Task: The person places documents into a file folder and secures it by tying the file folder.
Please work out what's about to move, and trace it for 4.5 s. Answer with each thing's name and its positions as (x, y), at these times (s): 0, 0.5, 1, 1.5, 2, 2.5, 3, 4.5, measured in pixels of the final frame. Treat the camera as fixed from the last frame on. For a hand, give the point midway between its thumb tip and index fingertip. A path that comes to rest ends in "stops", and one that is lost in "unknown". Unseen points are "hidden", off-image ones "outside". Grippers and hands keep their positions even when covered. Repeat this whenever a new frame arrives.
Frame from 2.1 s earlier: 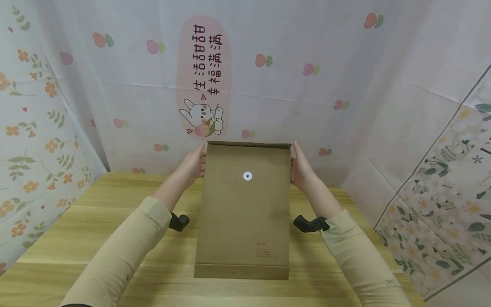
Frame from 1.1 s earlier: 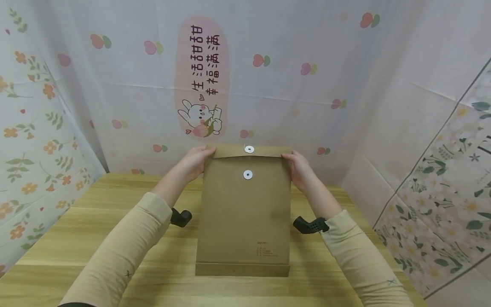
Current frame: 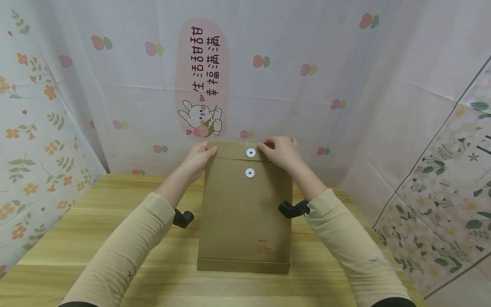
brown paper file folder with string closure: (246, 206) (249, 206) (248, 207) (246, 209) (245, 209) (245, 209) (252, 217) (272, 222)
left hand: (218, 149) (219, 149) (220, 150) (219, 150) (217, 151) (216, 152) (218, 160) (222, 209)
right hand: (262, 145) (250, 142) (252, 147) (246, 204) (249, 227) (286, 192) (285, 193) (326, 221)

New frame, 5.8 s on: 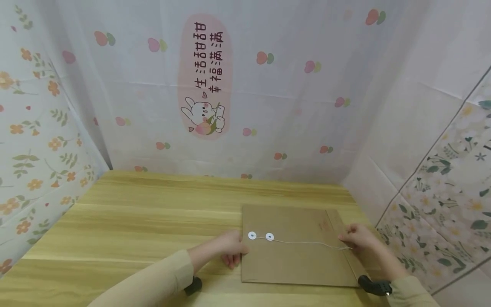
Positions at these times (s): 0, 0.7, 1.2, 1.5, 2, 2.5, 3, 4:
left hand: (246, 257) (249, 252) (253, 240) (253, 239) unknown
right hand: (347, 235) (343, 228) (302, 235) (299, 247) (301, 260) (301, 245) (281, 223) (256, 222)

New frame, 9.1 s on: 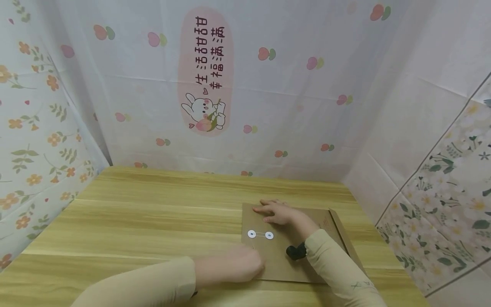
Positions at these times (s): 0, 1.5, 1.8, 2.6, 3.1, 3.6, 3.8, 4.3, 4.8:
left hand: (260, 270) (251, 229) (251, 229) unknown
right hand: (261, 216) (266, 216) (270, 228) (276, 285) (282, 279) (276, 283) (280, 278) (300, 259) (300, 236)

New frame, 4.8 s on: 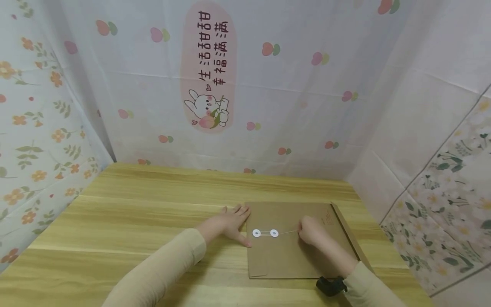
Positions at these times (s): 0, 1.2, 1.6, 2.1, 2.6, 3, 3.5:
right hand: (303, 234) (257, 216) (261, 214) (262, 215) unknown

